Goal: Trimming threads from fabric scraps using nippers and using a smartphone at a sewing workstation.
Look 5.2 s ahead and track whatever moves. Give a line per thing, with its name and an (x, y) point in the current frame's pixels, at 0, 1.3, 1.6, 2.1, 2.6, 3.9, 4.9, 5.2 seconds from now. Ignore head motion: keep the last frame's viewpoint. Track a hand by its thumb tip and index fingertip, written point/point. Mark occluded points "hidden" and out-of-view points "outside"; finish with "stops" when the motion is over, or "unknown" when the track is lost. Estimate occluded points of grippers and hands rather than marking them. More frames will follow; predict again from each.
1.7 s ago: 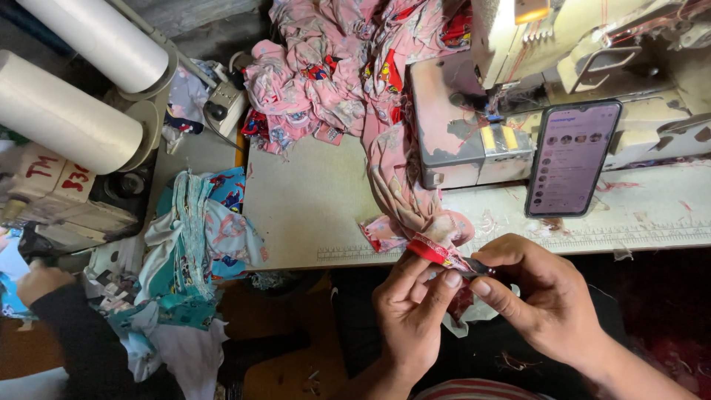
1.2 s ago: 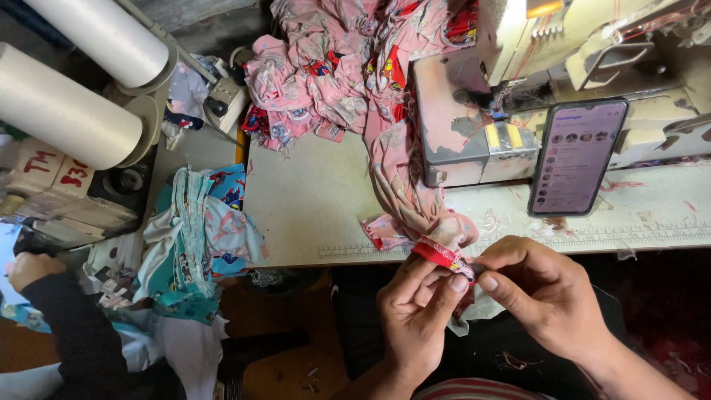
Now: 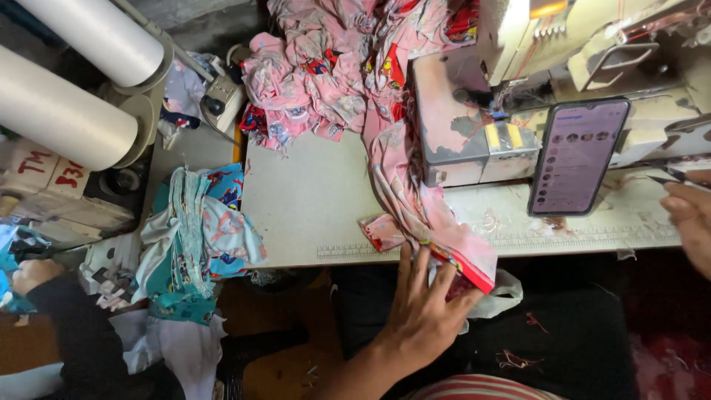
pink and red printed garment piece: (424, 217) (224, 184) (233, 270) (381, 327) (397, 238) (401, 222) (393, 218) (389, 215)
thread nippers with dark red handles: (687, 181) (710, 185) (710, 185) (710, 185) (710, 185) hidden (455, 194) (456, 190)
left hand: (468, 296)/(486, 282) (319, 353)/(272, 258) (234, 293)/(190, 276) unknown
right hand: (666, 200)/(660, 190) (371, 283)/(360, 269) (426, 299)/(418, 285) (484, 350)/(530, 354) (497, 268)/(509, 265) unknown

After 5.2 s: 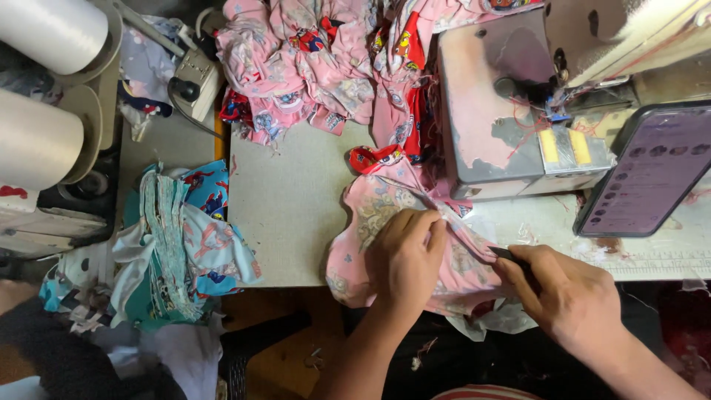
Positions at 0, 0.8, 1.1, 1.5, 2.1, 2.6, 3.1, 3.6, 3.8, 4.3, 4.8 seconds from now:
pink and red printed garment piece: (400, 222) (406, 230) (405, 229) (404, 229) (436, 243) (421, 248) (421, 248) (421, 248) (421, 248) (416, 243) (417, 250)
thread nippers with dark red handles: (515, 259) (454, 245) (445, 237) (447, 239) (637, 280) (657, 332) (655, 354) (622, 321) (605, 318) outside outside
left hand: (434, 217)/(438, 222) (448, 251)/(438, 259) (449, 249)/(439, 259) (450, 247)/(440, 259) (391, 228)/(393, 227) (566, 310)/(561, 307) (561, 318)/(559, 327) (533, 345)/(531, 345) (516, 336)/(515, 318) (545, 274)/(550, 275) (560, 300)/(556, 296)
right hand: (502, 263)/(514, 249) (464, 263)/(473, 243) (458, 257)/(471, 239) (458, 255)/(470, 238) (616, 269)/(635, 257) (620, 327)/(631, 313) (611, 347)/(631, 325) (587, 319)/(598, 295) (576, 319)/(581, 298) outside (534, 307)/(529, 294)

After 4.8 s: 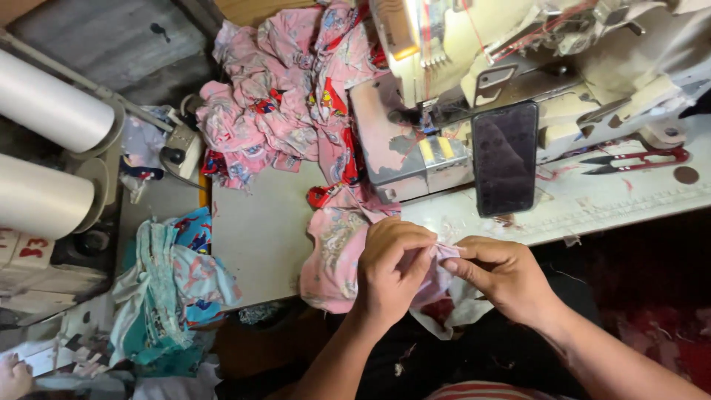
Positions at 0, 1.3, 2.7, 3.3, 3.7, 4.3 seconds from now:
pink and red printed garment piece: (361, 247) (401, 270) (403, 279) (412, 284) (383, 246) (409, 217)
left hand: (435, 244)/(433, 243) (407, 264)/(411, 260) (400, 278)/(406, 264) (393, 293)/(397, 284) (371, 125)/(359, 139) (412, 119)/(409, 103)
right hand: (444, 269)/(440, 260) (479, 281)/(464, 278) (486, 301)/(461, 292) (484, 308)/(471, 278) (428, 212)/(431, 243) (457, 212)/(443, 230)

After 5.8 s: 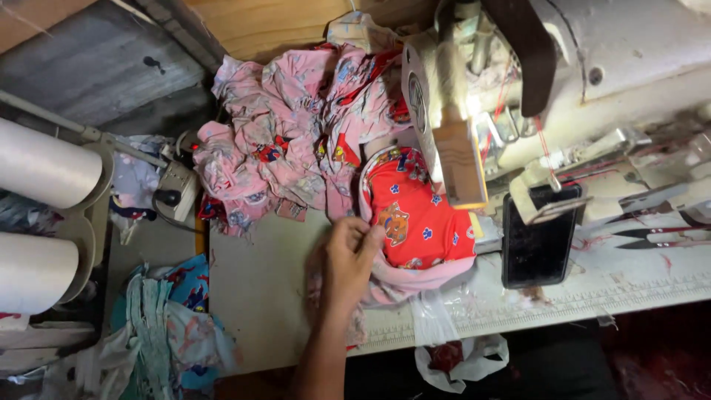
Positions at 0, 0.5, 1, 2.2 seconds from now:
pink and red printed garment piece: (409, 231) (405, 245) (391, 262) (430, 296)
left hand: (378, 228)/(367, 229) (379, 260)/(378, 256) (324, 324)/(331, 322) (396, 363)/(391, 358)

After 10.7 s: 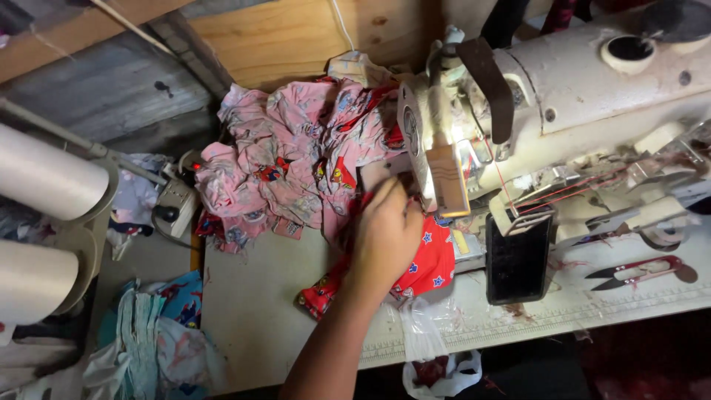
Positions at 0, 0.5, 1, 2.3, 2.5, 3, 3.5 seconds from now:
pink and red printed garment piece: (400, 256) (394, 256) (348, 232) (363, 296) (364, 307) (362, 318) (359, 318)
thread nippers with dark red handles: (635, 272) (635, 272) (635, 272) (472, 330) (481, 341) (493, 319) hidden
left hand: (411, 203)/(412, 190) (426, 216)/(412, 212) (326, 158)/(321, 163) (417, 328)/(414, 343) (396, 336)/(403, 352) (428, 346)/(444, 340) (423, 351)/(439, 327)

